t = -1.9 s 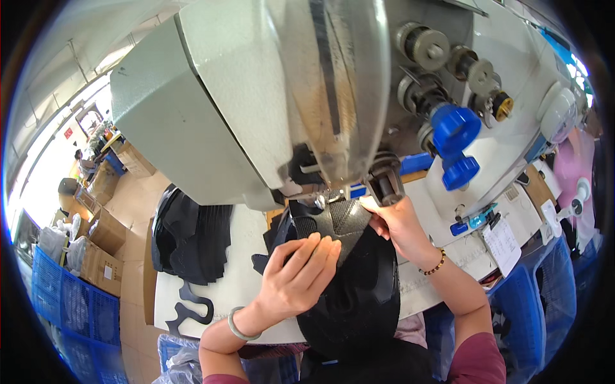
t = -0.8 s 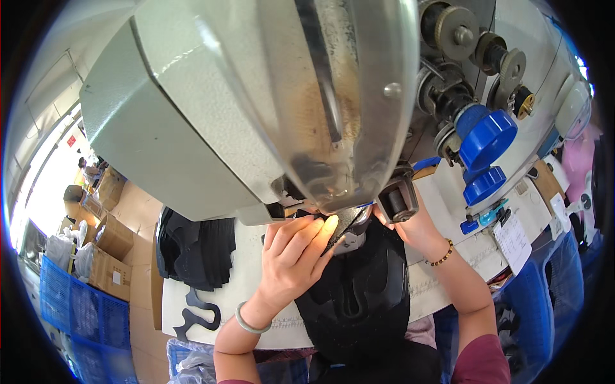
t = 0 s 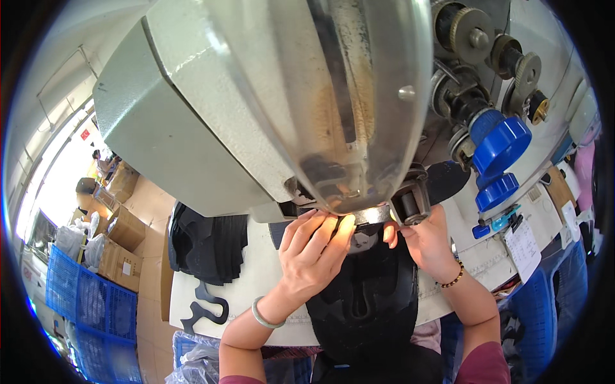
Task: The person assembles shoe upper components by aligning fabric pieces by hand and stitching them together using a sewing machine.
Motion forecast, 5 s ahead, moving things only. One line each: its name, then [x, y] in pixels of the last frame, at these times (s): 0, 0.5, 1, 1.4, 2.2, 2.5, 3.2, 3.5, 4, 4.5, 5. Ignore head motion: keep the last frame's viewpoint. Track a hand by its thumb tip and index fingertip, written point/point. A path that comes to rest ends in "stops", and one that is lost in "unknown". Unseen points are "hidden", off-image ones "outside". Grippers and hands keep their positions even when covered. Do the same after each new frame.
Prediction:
black mesh shoe upper: [373, 213] [402, 238] [410, 231] [414, 233] [141, 143] [191, 225] [190, 237] stops
black mesh shoe upper: [362, 291] [362, 291] [362, 291] [362, 291] [362, 291] [362, 291] [362, 291] [347, 298] [344, 278] [376, 272] [378, 271]
left hand: [343, 234]/[349, 222] [342, 230]/[334, 219] [336, 224]/[325, 213] [336, 228]/[327, 215] [129, 151]/[134, 150] [190, 217]/[191, 226] [293, 263]/[280, 258] [317, 294]/[293, 279] [293, 290]/[317, 264] [322, 261]/[354, 241] [325, 254]/[353, 234]
right hand: [397, 215]/[388, 207] [380, 253]/[363, 248] [388, 233]/[370, 231] [391, 238]/[371, 233] [441, 180]/[433, 190] [435, 268]/[434, 254] [357, 292]/[367, 261] [340, 292]/[343, 266] [356, 247]/[370, 262] [390, 210]/[380, 213] [392, 209]/[380, 214]

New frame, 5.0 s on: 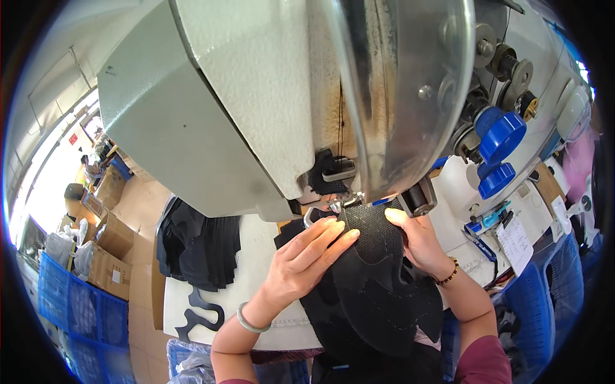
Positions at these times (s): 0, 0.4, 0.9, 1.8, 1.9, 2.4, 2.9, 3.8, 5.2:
black mesh shoe upper: [380, 269] [378, 270] [380, 273] [387, 268] [388, 267] [375, 258] [371, 256] [365, 246] [357, 239]
left hand: [324, 255]/[353, 233] [325, 253]/[352, 237] [327, 255]/[351, 234] [340, 262]/[357, 253] [339, 259]/[355, 248] [314, 248]/[342, 233] [353, 262]/[354, 232] [352, 269]/[344, 240] [334, 230]/[321, 212]
right hand: [389, 208]/[377, 213] [390, 211]/[383, 215] [389, 235]/[378, 234] [390, 220]/[374, 207] [390, 219]/[373, 204] [387, 211]/[378, 202] [389, 214]/[382, 204] [397, 226]/[376, 217] [385, 241]/[376, 230]

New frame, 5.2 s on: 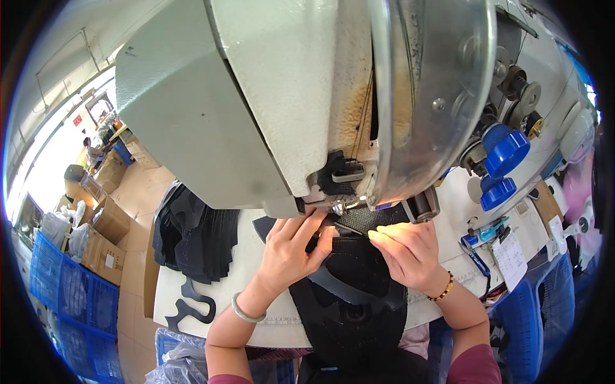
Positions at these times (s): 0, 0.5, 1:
left hand: [333, 231]/[323, 213] [324, 226]/[320, 208] [321, 267]/[333, 236]
right hand: [383, 246]/[375, 234] [333, 301]/[349, 248] [377, 258]/[363, 228]

